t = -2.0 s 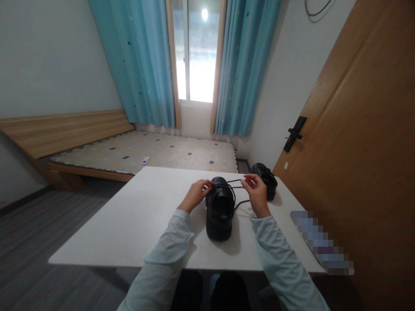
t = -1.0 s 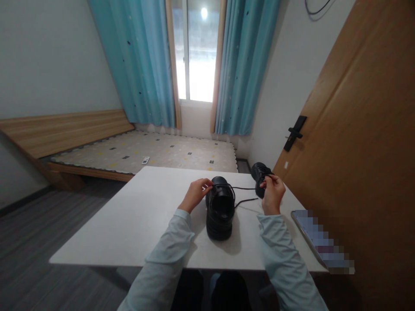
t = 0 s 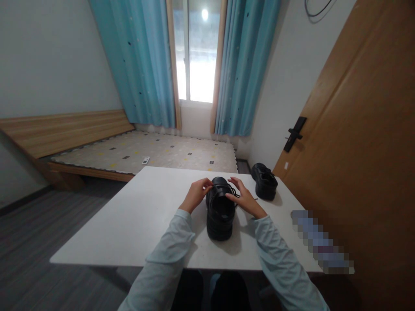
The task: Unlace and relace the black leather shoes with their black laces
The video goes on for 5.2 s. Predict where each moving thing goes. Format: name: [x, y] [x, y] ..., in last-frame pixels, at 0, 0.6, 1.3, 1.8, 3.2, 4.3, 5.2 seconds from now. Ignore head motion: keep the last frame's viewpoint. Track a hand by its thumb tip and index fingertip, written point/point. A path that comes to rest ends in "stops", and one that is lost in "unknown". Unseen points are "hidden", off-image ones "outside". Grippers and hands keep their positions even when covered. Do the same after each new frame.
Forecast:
black shoelace: [233, 191] [220, 185] [214, 181] [211, 179] [199, 177] [209, 188] [209, 186]
left hand: [212, 187]/[213, 187] [210, 185]/[211, 186] [208, 180]/[207, 181] [207, 182]/[207, 182] [184, 173]/[185, 175] [212, 186]/[212, 183] [206, 188]/[209, 186]

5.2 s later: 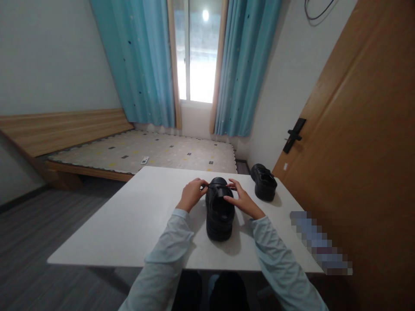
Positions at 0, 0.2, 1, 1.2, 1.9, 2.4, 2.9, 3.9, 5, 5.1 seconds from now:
black shoelace: [209, 186] [208, 185] [193, 176] [192, 175] [198, 177] [204, 186] [184, 177] [137, 196] [126, 200] [126, 200]
left hand: [206, 188]/[209, 186] [204, 187]/[206, 186] [189, 177]/[190, 175] [186, 175]/[188, 173] [193, 173]/[197, 171] [203, 178]/[207, 179] [184, 166]/[184, 173] [151, 198]/[148, 191] [227, 209]/[230, 211] [228, 207]/[228, 209]

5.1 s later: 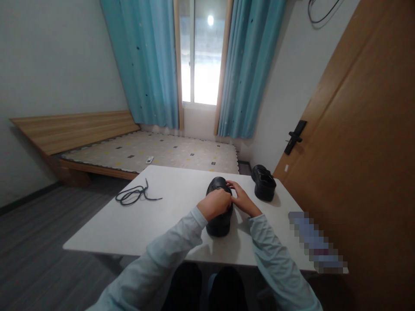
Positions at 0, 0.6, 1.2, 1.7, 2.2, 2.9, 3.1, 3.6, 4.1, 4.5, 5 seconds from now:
black leather shoe: [219, 207] [219, 208] [220, 207] [222, 208] [221, 209] [222, 210] [223, 211] [224, 210] [227, 211] [229, 212] [221, 209]
gray insole: hidden hidden hidden hidden hidden hidden hidden hidden [231, 196] [231, 186] hidden
left hand: [225, 204]/[226, 207] [224, 207]/[224, 206] [222, 209]/[223, 210] [222, 210]/[225, 211] [225, 201]/[226, 202] [224, 206]/[226, 197] [225, 198]/[231, 194] [225, 194]/[227, 196] [228, 188]/[232, 189] [231, 174]/[234, 174] [246, 201]/[250, 202]
right hand: [226, 195]/[225, 182] [225, 193]/[225, 182] [225, 194]/[225, 182] [225, 194]/[226, 182] [226, 193]/[225, 183] [226, 194]/[225, 184] [227, 193]/[226, 183] [227, 192]/[227, 183] [233, 189]/[226, 183] [231, 197]/[230, 189] [232, 191]/[232, 189]

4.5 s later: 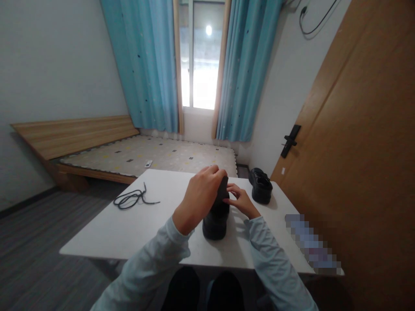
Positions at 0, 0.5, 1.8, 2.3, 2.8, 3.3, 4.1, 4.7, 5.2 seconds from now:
black leather shoe: [216, 216] [208, 214] [208, 214] [208, 214] [208, 214] [208, 214] [208, 206] [206, 206] [172, 197]
gray insole: [220, 192] hidden [209, 202] [181, 179] [149, 193] [149, 191] [143, 200] stops
left hand: [221, 180]/[225, 179] [230, 206]/[235, 206] [198, 211]/[206, 206] [169, 190]/[177, 181] [139, 199]/[144, 192] [152, 198]/[150, 194] [220, 226]/[223, 214] [214, 222]/[219, 210] [183, 209]/[188, 202]
right hand: [224, 201]/[223, 193] [225, 196]/[225, 193] [227, 188]/[227, 178] [225, 190]/[228, 181] [224, 193]/[223, 192] [222, 194]/[221, 193] [222, 193]/[220, 193] [224, 191]/[222, 188] [224, 190]/[222, 189]

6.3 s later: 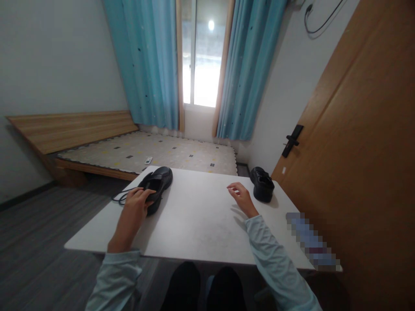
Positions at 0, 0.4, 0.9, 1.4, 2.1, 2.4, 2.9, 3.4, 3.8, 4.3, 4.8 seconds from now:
black leather shoe: [262, 184] [262, 184] [262, 184] [262, 184] [260, 183] [260, 183] [256, 185] [245, 189] [233, 195] [222, 206] [217, 210]
left hand: [150, 200]/[156, 193] [163, 195]/[164, 188] [215, 196]/[218, 192] [216, 205]/[219, 205] [213, 207]/[218, 206] [213, 206]/[218, 206] [213, 204]/[217, 204] [217, 205]/[220, 198] [225, 215]/[227, 195] [218, 196]/[219, 194] [216, 202]/[219, 195]
right hand: [229, 189]/[227, 189] [229, 189]/[228, 189] [232, 188]/[230, 188] [244, 183]/[243, 181] [263, 189]/[263, 181] [263, 190]/[262, 184] [255, 190]/[256, 185] [242, 194]/[243, 190] [229, 206]/[228, 199] [220, 222]/[218, 217] [217, 229]/[213, 220]

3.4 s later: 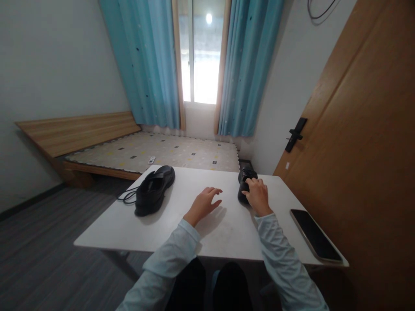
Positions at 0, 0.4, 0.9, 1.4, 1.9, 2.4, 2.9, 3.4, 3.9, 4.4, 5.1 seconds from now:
black leather shoe: [246, 184] [235, 190] [224, 201] [218, 205] [216, 207] [217, 207] stops
black shoelace: hidden [219, 193] [219, 193] [219, 193] [219, 193] [219, 193] [219, 193] [215, 187] [217, 190] [221, 192] [235, 187]
left hand: [220, 201]/[222, 193] [227, 210]/[229, 191] [220, 191]/[220, 190] [218, 197]/[221, 190] [217, 197]/[220, 191] [217, 197]/[220, 191] [217, 197]/[220, 191] [214, 190]/[215, 188] [218, 194]/[220, 188] stops
right hand: [245, 189]/[245, 185] [231, 201]/[230, 195] [222, 217]/[220, 212] [220, 224]/[215, 216] [297, 206]/[301, 216] [279, 202]/[284, 210] [223, 199]/[226, 202] [221, 187]/[221, 187] [226, 203]/[220, 195] [223, 194]/[225, 194] [251, 175]/[252, 177]

